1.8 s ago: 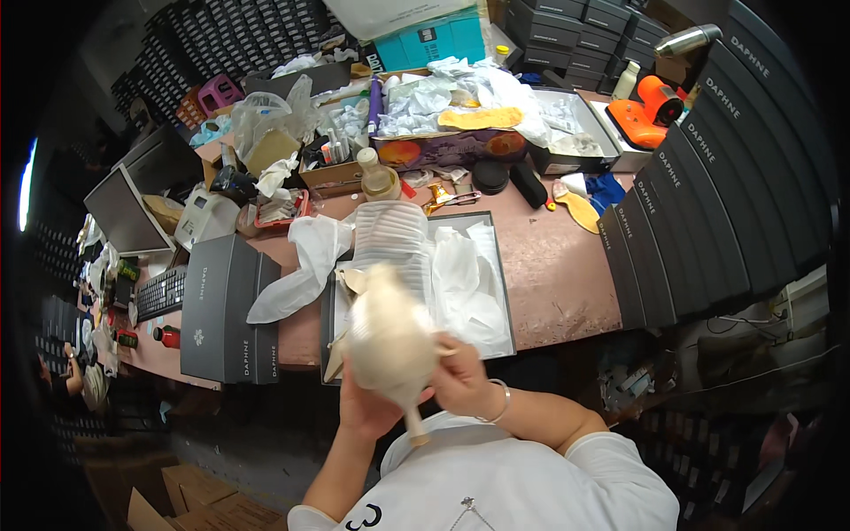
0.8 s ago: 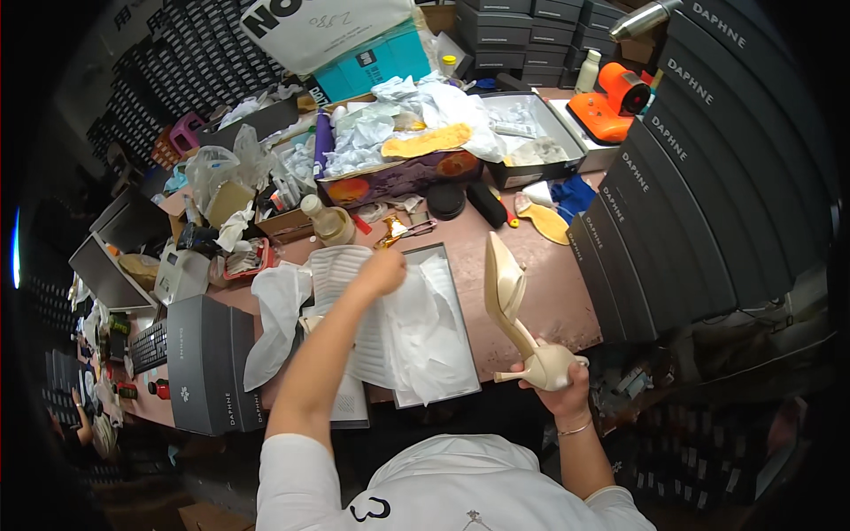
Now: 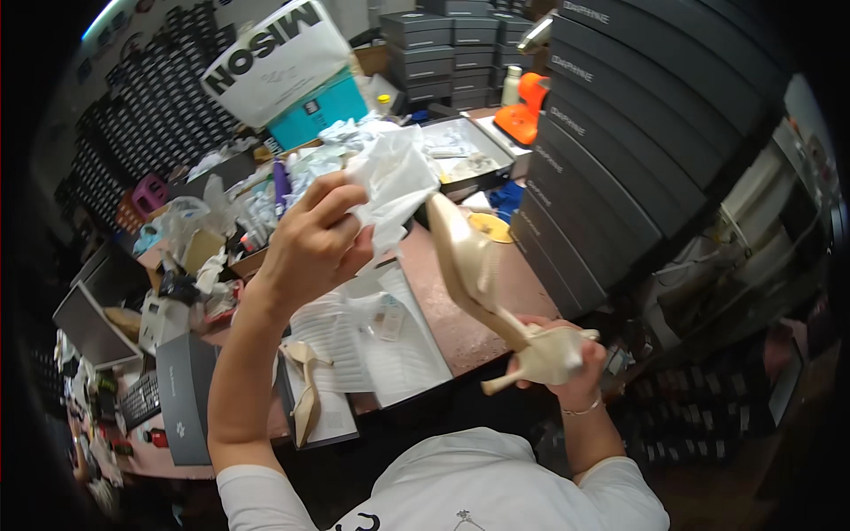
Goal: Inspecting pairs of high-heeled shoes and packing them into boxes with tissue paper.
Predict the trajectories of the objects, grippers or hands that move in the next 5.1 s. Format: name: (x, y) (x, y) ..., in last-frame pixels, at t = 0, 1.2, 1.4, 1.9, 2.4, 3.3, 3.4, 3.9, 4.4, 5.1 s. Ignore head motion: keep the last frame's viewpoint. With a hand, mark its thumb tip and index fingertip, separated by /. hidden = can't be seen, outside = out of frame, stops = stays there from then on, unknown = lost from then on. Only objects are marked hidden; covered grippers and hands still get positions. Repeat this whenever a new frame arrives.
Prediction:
cream high-heeled shoe: (498, 305) (404, 350) (373, 418) (319, 372) (323, 370) (393, 373) (378, 379) (318, 394) (316, 395) (497, 382)
white translucent shoe bag: (392, 183) (380, 295) stops
red lighter: (324, 254) (324, 254) (324, 254) (329, 255) (331, 197) (429, 288) (410, 290) (270, 182) (331, 228) (555, 374)
small white tissue scrap: hidden hidden hidden hidden (333, 219) (376, 275) (378, 277) (285, 208) hidden hidden
left hand: (361, 237)/(345, 242) (406, 391)/(393, 365) (394, 424)/(396, 395) (311, 359)/(326, 347) (307, 347)/(330, 350) (388, 340)/(396, 343) (367, 349)/(378, 349) (298, 376)/(316, 375) (297, 368)/(319, 364) (518, 351)/(515, 364)
right hand: (600, 339)/(523, 320) (459, 399)/(438, 384) (429, 404)/(397, 396) (334, 261)/(336, 254) (346, 214)/(347, 208) (419, 301)/(421, 294) (407, 295)/(409, 289) (270, 194)/(279, 195) (341, 212)/(337, 224) (556, 362)/(541, 384)

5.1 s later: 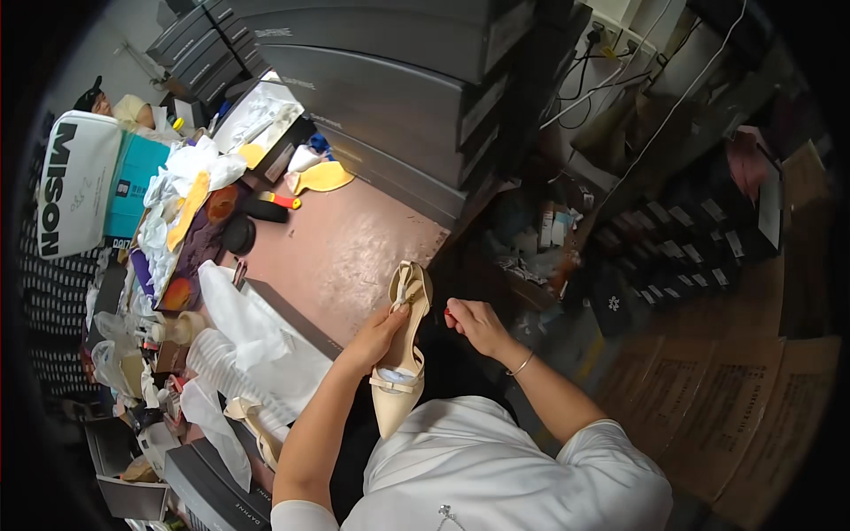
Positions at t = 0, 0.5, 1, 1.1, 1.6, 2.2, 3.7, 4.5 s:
cream high-heeled shoe: (401, 349) (415, 338) (418, 340) (418, 341) (421, 343) (415, 345) (286, 473) (297, 406)
white translucent shoe bag: (259, 339) (259, 339) (259, 339) (259, 339) (259, 339) (259, 339) (259, 339) (217, 344)
red lighter: (450, 319) (460, 316) (467, 311) (467, 311) (464, 312) (463, 308) (207, 301) (207, 301)
left hand: (403, 305)/(413, 317) (422, 295)/(428, 307) (426, 298)/(430, 310) (427, 299)/(431, 311) (430, 301)/(434, 314) (422, 305)/(434, 319) (304, 433)/(326, 438) (204, 395)/(191, 388)
right hand: (452, 298)/(454, 324) (462, 297)/(452, 314) (468, 291)/(465, 319) (466, 293)/(466, 319) (462, 296)/(465, 320) (463, 288)/(461, 317) (291, 436)/(278, 435) (346, 360)/(345, 371)

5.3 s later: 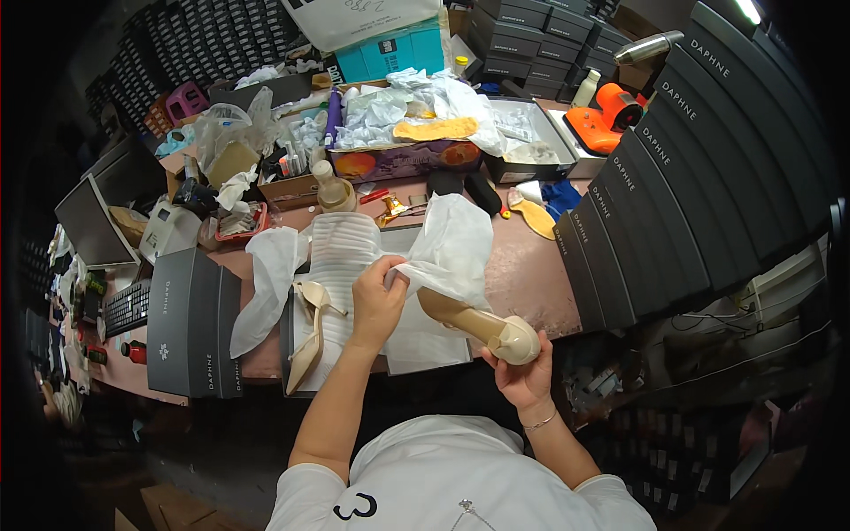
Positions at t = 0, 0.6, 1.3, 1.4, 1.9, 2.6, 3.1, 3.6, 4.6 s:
cream high-heeled shoe: (481, 327) (505, 334) (496, 296) stops
cream high-heeled shoe: (311, 336) (311, 336) (331, 355) (323, 356) (350, 338) (433, 282) (468, 290) (389, 346) (306, 350)
white translucent shoe bag: (449, 250) (503, 299) (513, 289) stops
white translucent shoe bag: (266, 285) (266, 285) (266, 285) (266, 285) (266, 285) (276, 280) (240, 278) (311, 311) (300, 342)
left hand: (405, 277)/(405, 269) (536, 424)/(549, 407) (321, 381)/(309, 361) (313, 378)/(269, 355) (339, 340)/(329, 315) (298, 242)/(292, 241) (216, 247)/(205, 248) (327, 363)/(340, 334) (249, 384)/(257, 356)
right hand: (545, 331)/(507, 322) (519, 333)/(510, 315) (374, 364)/(370, 316) (362, 385)/(358, 337) (385, 408)/(379, 363) (479, 328)/(452, 298) (529, 314)/(501, 301) (438, 342)/(390, 345) (353, 361)/(346, 324)

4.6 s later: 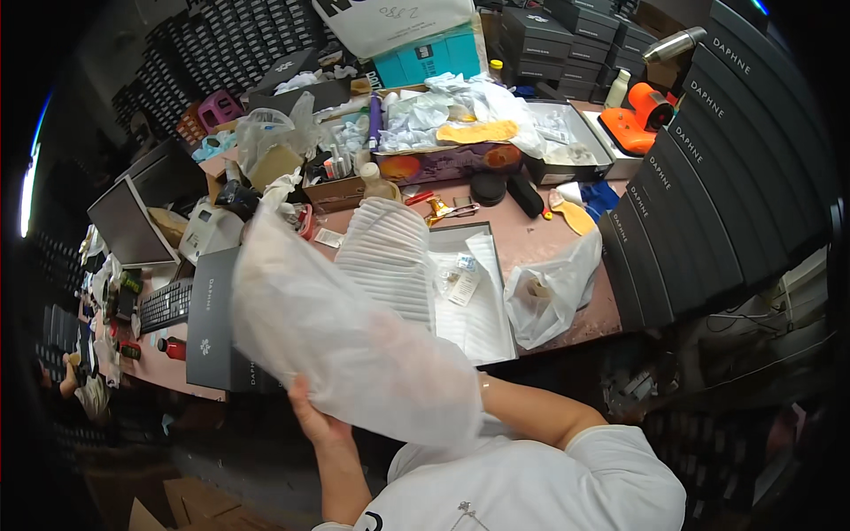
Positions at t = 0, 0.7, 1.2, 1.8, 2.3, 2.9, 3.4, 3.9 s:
cream high-heeled shoe: (352, 348) (615, 297) (588, 290) (464, 316) (469, 277) (447, 307) (457, 295) hidden
white translucent shoe bag: (348, 339) (607, 307) (576, 305) (461, 335) (463, 294) (468, 323) (463, 310) hidden
white ribbed foam sheet: (401, 265) (426, 284) (437, 298) (459, 265) (438, 282) (433, 305) (455, 289) (515, 283)
small clear packet with tags: (461, 279) (461, 279) (456, 276) hidden hidden (448, 268) (474, 250) hidden
left hand: (296, 379)/(304, 353) (435, 320)/(422, 297) (477, 316)/(465, 307) (454, 286)/(462, 281) (388, 315)/(360, 289) (404, 351)/(410, 346) (402, 321)/(411, 311) (474, 323)/(466, 294)
right hand: (401, 357)/(393, 322) (595, 329)/(590, 317) (569, 343)/(565, 322) (483, 365)/(468, 330) (477, 308)/(470, 298) (453, 276)/(458, 272) (458, 336)/(468, 323) (581, 304)/(598, 278)

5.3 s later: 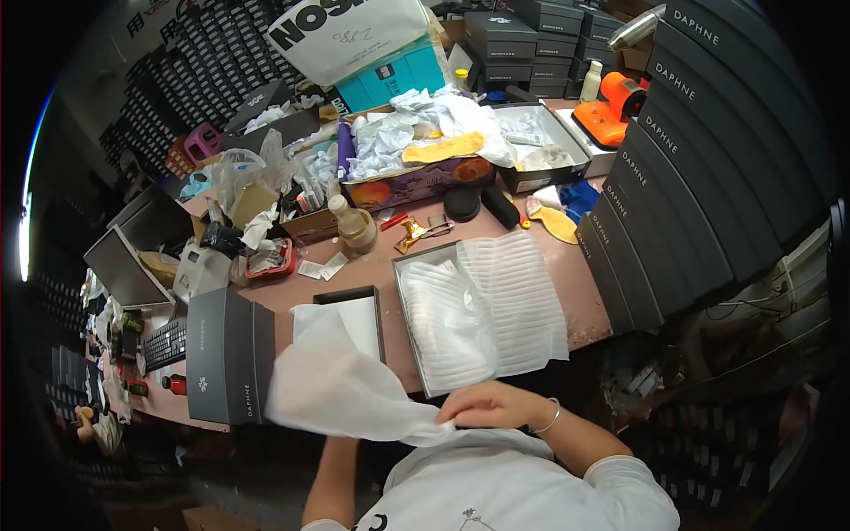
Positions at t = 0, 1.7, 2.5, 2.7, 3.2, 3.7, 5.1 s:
gray shoebox base: (445, 319) (465, 322) (449, 317) (459, 288) hidden hidden hidden
gray DAPHNE shoebox lid: (348, 332) (468, 315) (445, 311) (442, 285) hidden hidden hidden
gray shoebox base: (238, 356) (238, 356) (238, 356) (238, 356) (238, 356) (244, 349) (447, 324)
gray DAPHNE shoebox lid: (210, 356) (210, 356) (210, 356) (210, 356) (210, 356) (225, 349) (356, 360)
left hand: (379, 381)/(367, 356) (441, 344)/(419, 316) (408, 323)/(413, 316) (396, 299)/(426, 281) unknown
right hand: (466, 415)/(441, 404) (497, 309)/(500, 292) (462, 295)/(466, 295) (477, 308)/(499, 232) unknown

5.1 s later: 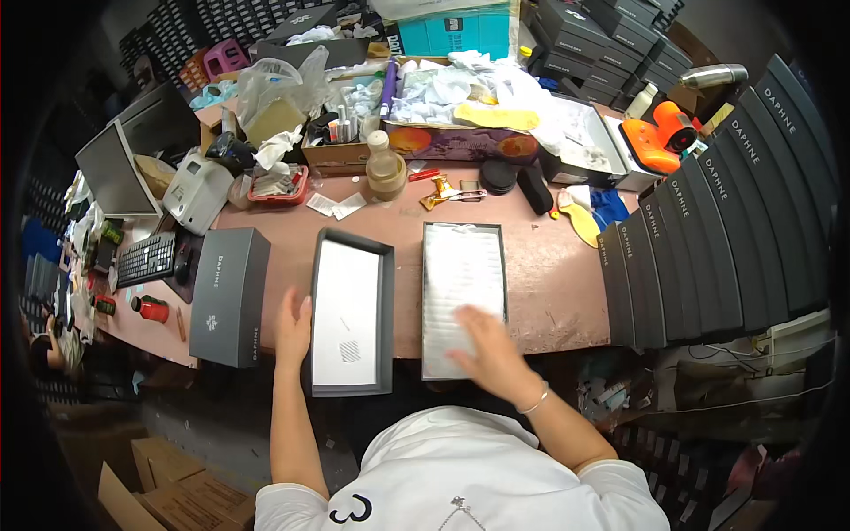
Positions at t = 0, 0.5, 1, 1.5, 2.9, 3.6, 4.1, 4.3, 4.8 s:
white ribbed foam sheet: (464, 289) (438, 279) (399, 300) (398, 303) (392, 296) (392, 274) (401, 283) (398, 288) (430, 289)
shoe wrapped in white bag: hidden (483, 290) (476, 268) (567, 284) (583, 284) stops
shoe wrapped in white bag: hidden hidden hidden (470, 293) (508, 274) (541, 271) stops
left hand: (306, 300)/(296, 289) (515, 373)/(520, 359) (457, 329)/(441, 298) (454, 348)/(454, 315) (424, 338)/(410, 303) (464, 313)/(461, 293) (472, 304)/(470, 297) (468, 308)/(467, 294) (495, 332)/(505, 298)
right hand: (452, 354)/(458, 311) (381, 378)/(372, 365) (451, 321)/(456, 312) (567, 283)/(563, 272) (520, 279)/(525, 229) (481, 304)/(481, 304) (506, 311)/(508, 303) (498, 309)/(493, 296) (502, 400)/(488, 398)

